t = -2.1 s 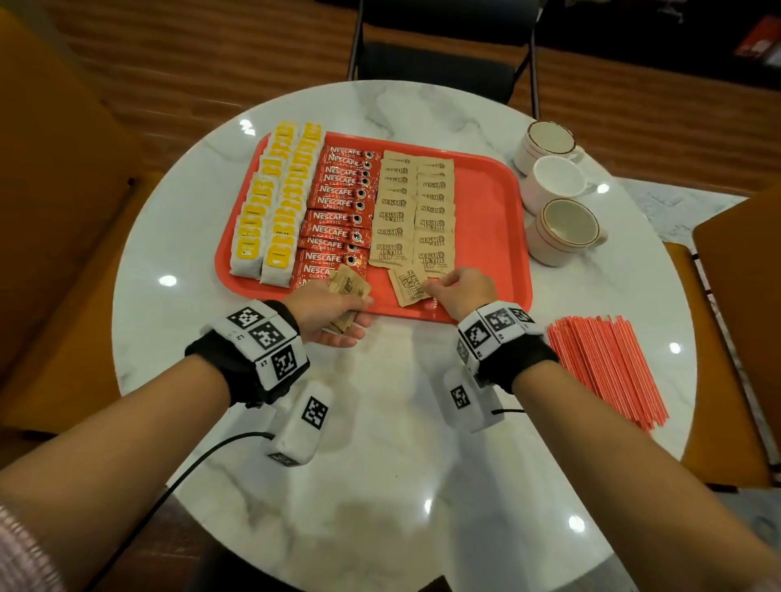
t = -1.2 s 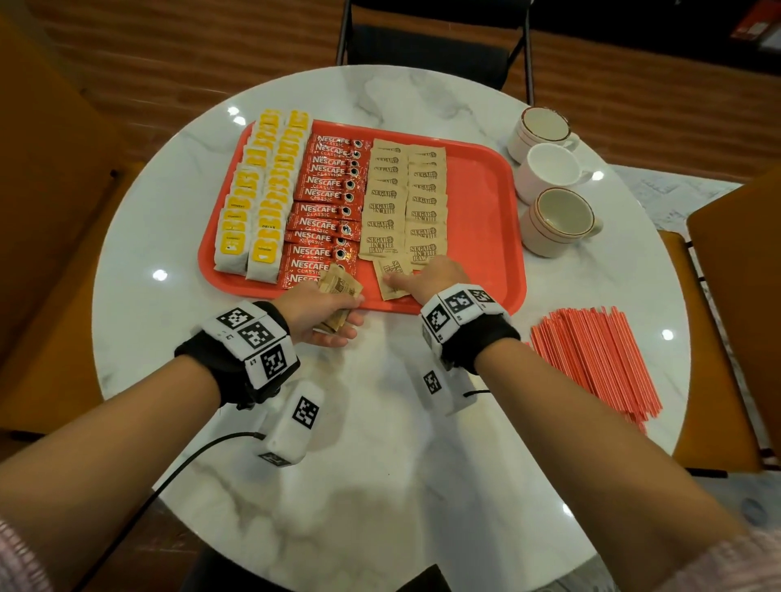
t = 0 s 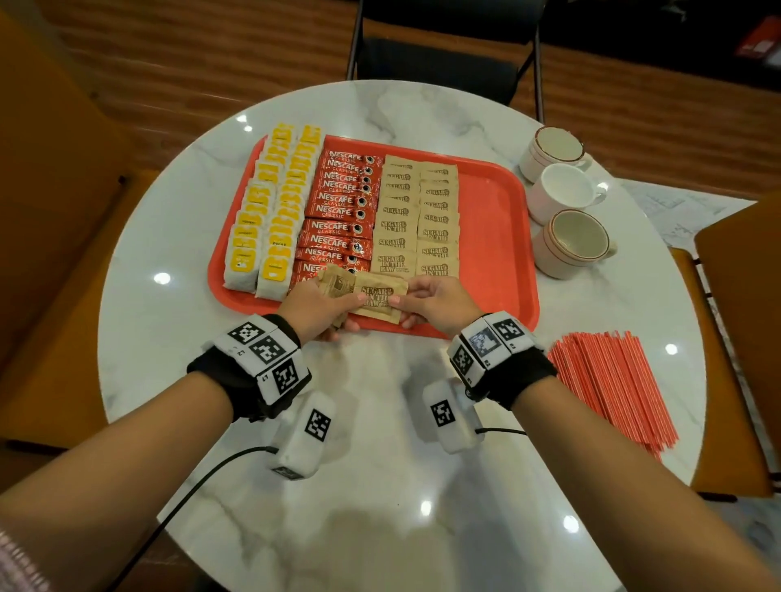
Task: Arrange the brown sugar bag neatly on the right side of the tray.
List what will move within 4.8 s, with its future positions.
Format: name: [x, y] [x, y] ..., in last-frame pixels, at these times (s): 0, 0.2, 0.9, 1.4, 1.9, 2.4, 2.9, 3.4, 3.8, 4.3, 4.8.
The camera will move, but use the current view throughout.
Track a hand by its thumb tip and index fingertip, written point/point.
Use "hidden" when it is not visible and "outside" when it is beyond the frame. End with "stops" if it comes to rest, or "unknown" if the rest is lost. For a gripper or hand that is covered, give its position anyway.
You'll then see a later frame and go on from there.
brown sugar packet: [379, 297] [391, 288] [389, 285] [391, 279] stops
brown sugar packet: [337, 284] [333, 287] [334, 291] [372, 314] [395, 295] [414, 321] [440, 294] [435, 293] stops
brown sugar packet: hidden hidden hidden [363, 327] [369, 330] [379, 295] [366, 301] [374, 302] [384, 297] [407, 316] [403, 316]
left hand: [368, 292]/[360, 289] [358, 287]/[353, 286] [355, 294]/[352, 294] [385, 322]/[397, 314] [390, 277]/[408, 317] [413, 313]/[409, 297] [386, 286]/[386, 288] [393, 290]/[394, 292] [397, 313]/[402, 306] [401, 299]/[402, 315] [383, 309]/[386, 290]
right hand: [388, 301]/[392, 298] [402, 292]/[405, 294] [399, 281]/[410, 288] [379, 304]/[381, 300] [422, 298]/[422, 289] [424, 322]/[426, 314] [455, 296]/[457, 290] [450, 296]/[459, 290] [453, 280]/[465, 280] [418, 314]/[423, 310] [429, 307]/[419, 301]

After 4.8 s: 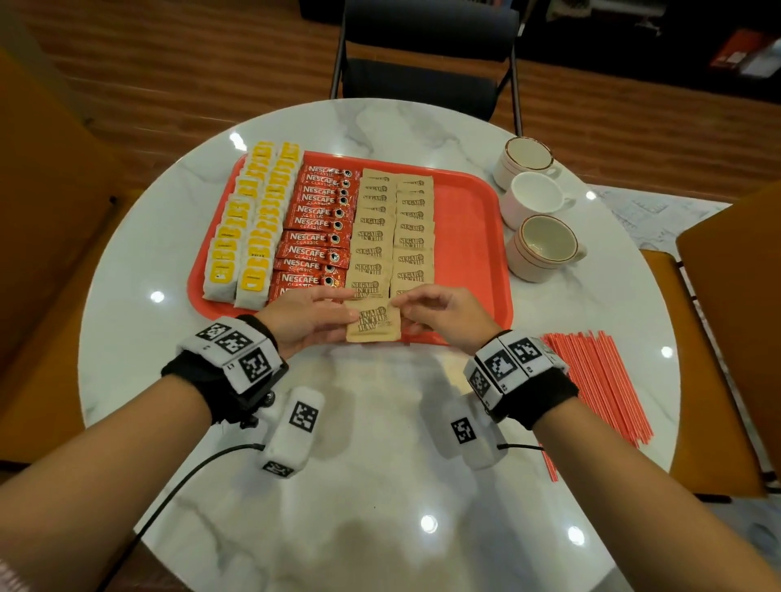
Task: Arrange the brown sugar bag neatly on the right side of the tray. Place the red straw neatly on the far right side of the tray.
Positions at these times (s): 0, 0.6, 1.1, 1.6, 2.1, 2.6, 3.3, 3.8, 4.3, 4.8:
bunch of red straws: [611, 385] [611, 385] [611, 385] [600, 381] [588, 378] [595, 375] [588, 367] [545, 346] [415, 367] [427, 389]
left hand: [357, 314]/[360, 296] [352, 301]/[350, 282] [348, 302]/[346, 290] [395, 319]/[402, 310] [457, 368]/[462, 361] [466, 378]/[476, 374] [478, 391]/[485, 387] [496, 362]/[485, 359] [455, 380]/[463, 362] [466, 406]/[462, 388]
right hand: [401, 312]/[391, 305] [382, 305]/[393, 303] [375, 304]/[394, 305] [546, 327]/[549, 330] [566, 388]/[594, 390] [563, 384]/[596, 388] [560, 382]/[590, 392] [517, 363]/[526, 364] [400, 391]/[403, 373] [388, 430]/[410, 391]

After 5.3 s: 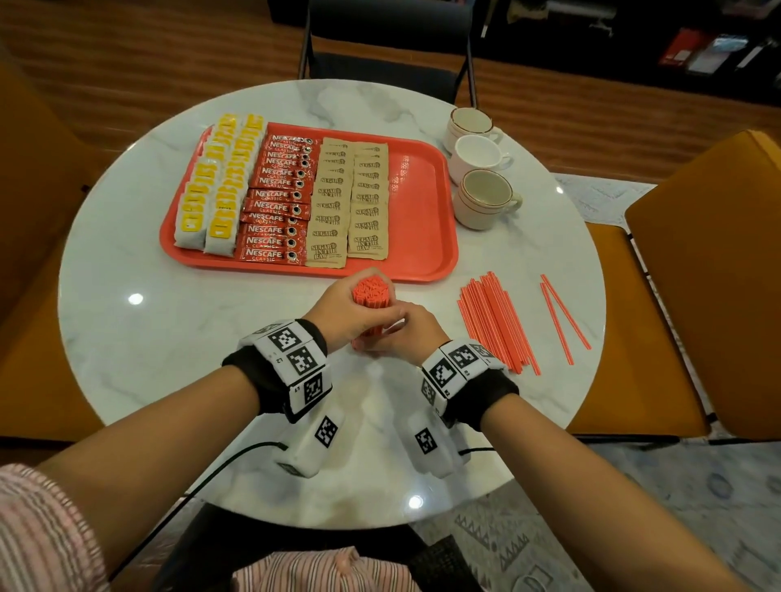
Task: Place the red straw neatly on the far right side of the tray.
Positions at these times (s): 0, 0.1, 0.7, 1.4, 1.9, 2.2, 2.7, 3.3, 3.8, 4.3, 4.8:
bunch of red straws: [372, 302] [371, 300] [373, 266] [419, 156] [410, 154] [407, 155] [410, 165] [413, 175] stops
bunch of red straws: [497, 323] [497, 323] [497, 323] [497, 323] [497, 323] [497, 323] [497, 323] [497, 323] [497, 323] [474, 326] [466, 302]
left hand: [405, 309]/[394, 297] [402, 307]/[392, 298] [401, 244]/[393, 241] [371, 165]/[375, 158] [354, 166]/[361, 156] [352, 165]/[358, 156] [349, 170]/[356, 159] [377, 184]/[384, 177] [443, 304]/[440, 312] [488, 290]/[438, 314] [465, 279]/[459, 326]
right hand: [352, 347]/[365, 325] [356, 344]/[364, 324] [354, 296]/[364, 286] [403, 176]/[411, 187] [409, 189]/[410, 186] [404, 196]/[403, 192] unknown

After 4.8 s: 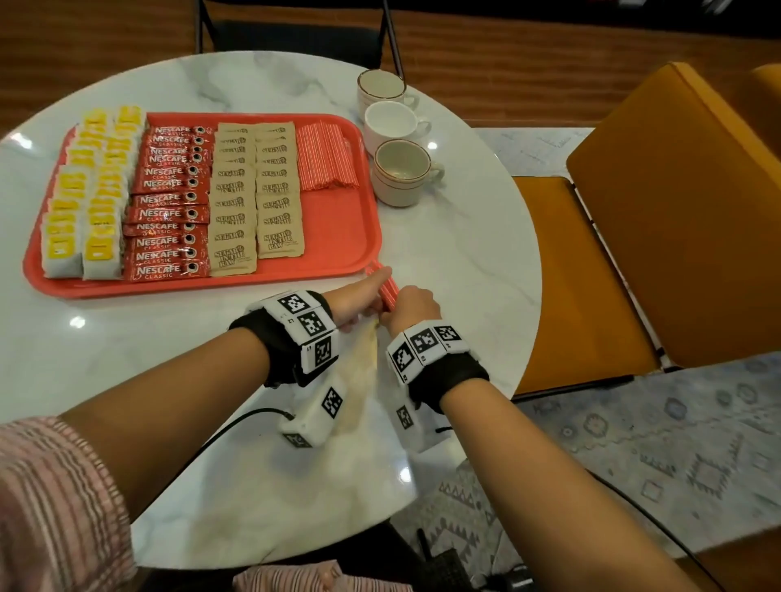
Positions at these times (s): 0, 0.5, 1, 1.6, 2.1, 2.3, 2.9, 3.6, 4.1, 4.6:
bunch of red straws: [388, 292] [392, 308] [301, 284] [286, 310] [292, 303] [287, 261] [336, 203] [336, 211] [333, 221] [334, 221]
left hand: [386, 266]/[387, 317] [386, 281]/[383, 296] [335, 288]/[349, 271] [319, 323]/[306, 307] [329, 318]/[307, 313] [327, 252]/[315, 253] [352, 163]/[343, 182] [329, 204]/[323, 223] [325, 215]/[319, 215] [325, 220]/[326, 218]
right hand: [390, 312]/[395, 311] [377, 308]/[378, 308] [285, 314]/[282, 296] [276, 357]/[289, 327] [279, 347]/[289, 331] [273, 315]/[286, 290] [321, 230]/[340, 225] [316, 242]/[346, 235] [344, 221]/[362, 236] [342, 221]/[361, 224]

